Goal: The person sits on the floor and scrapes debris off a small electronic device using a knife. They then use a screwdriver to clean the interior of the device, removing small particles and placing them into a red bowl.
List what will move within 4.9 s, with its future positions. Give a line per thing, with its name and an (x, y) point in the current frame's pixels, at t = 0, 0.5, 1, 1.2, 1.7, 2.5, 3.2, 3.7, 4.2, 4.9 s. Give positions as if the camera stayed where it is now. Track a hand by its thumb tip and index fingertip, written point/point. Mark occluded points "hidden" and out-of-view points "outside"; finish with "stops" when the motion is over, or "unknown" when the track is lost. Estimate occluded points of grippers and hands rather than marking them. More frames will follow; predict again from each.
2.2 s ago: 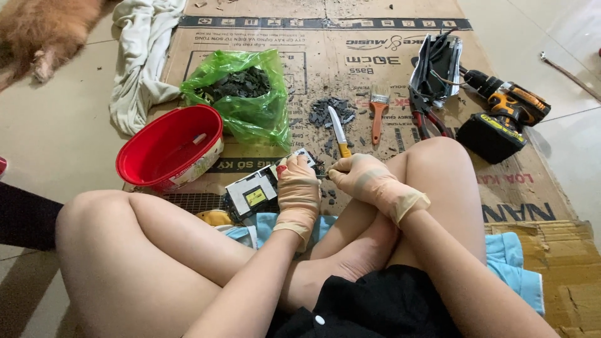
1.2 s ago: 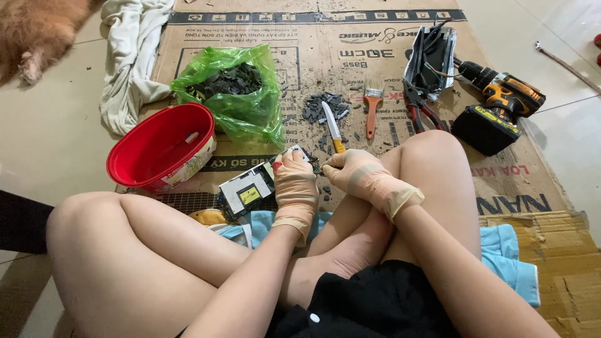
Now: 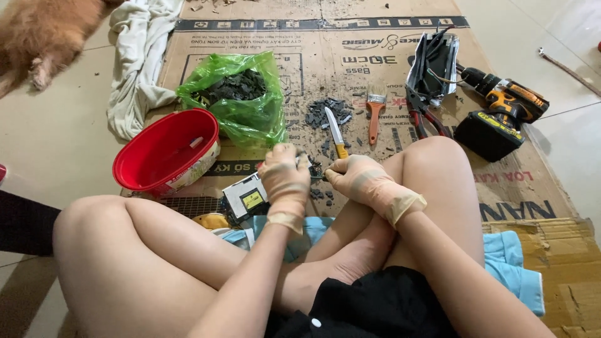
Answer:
screwdriver: (324, 177) (325, 174) (335, 166) (327, 168) (327, 173) (313, 176) (308, 155) (314, 158) (306, 157) (305, 153)
left hand: (308, 157)/(294, 145) (296, 173)/(271, 157) (285, 164)/(278, 164) (284, 163)/(277, 167) (286, 168)/(278, 167) (288, 171)/(277, 167) (281, 164)/(275, 167) stops
right hand: (328, 173)/(332, 172) (326, 173)/(330, 171) (331, 154)/(337, 157) (326, 154)/(332, 155) (319, 174)/(322, 166) (308, 180)/(309, 178) (303, 152)/(311, 151) (310, 161)/(315, 162) (303, 160)/(307, 161) (300, 151)/(307, 149)

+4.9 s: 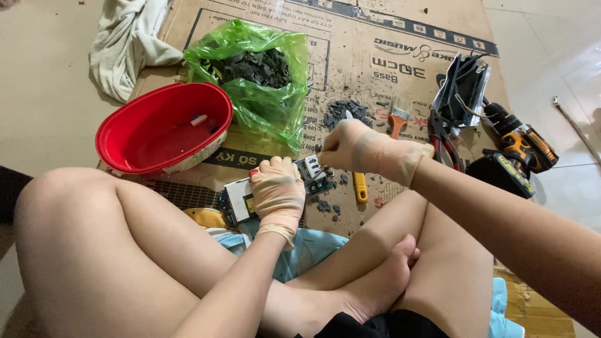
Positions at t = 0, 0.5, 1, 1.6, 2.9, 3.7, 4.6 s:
screwdriver: (326, 163) (337, 172) (322, 168) (329, 162) (337, 164) (327, 158) (336, 158)
left hand: (296, 169)/(287, 169) (294, 166)/(286, 170) (293, 167)/(286, 170) (292, 166)/(285, 170) (292, 166)/(285, 169) (291, 166)/(285, 170) (288, 158)/(285, 155)
right hand: (323, 160)/(328, 159) (332, 168)/(334, 168) (321, 159)/(325, 159) (324, 154)/(331, 155) (334, 149)/(344, 161) (323, 143)/(329, 151) (334, 142)/(340, 152)

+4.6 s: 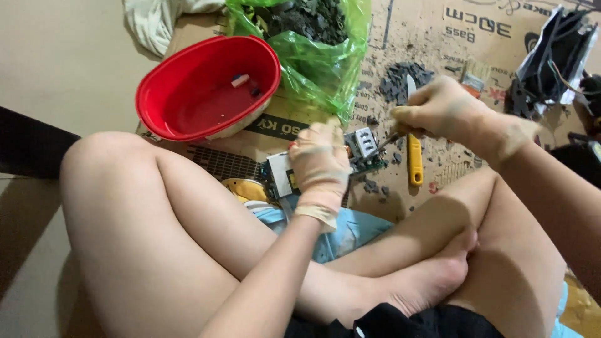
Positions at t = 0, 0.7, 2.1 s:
screwdriver: (396, 134) (403, 148) (372, 133)
left hand: (341, 130)/(336, 126) (330, 139)/(321, 143) (334, 148)/(322, 144)
right hand: (397, 114)/(402, 127) (405, 130)/(406, 138) (371, 109)/(380, 118)

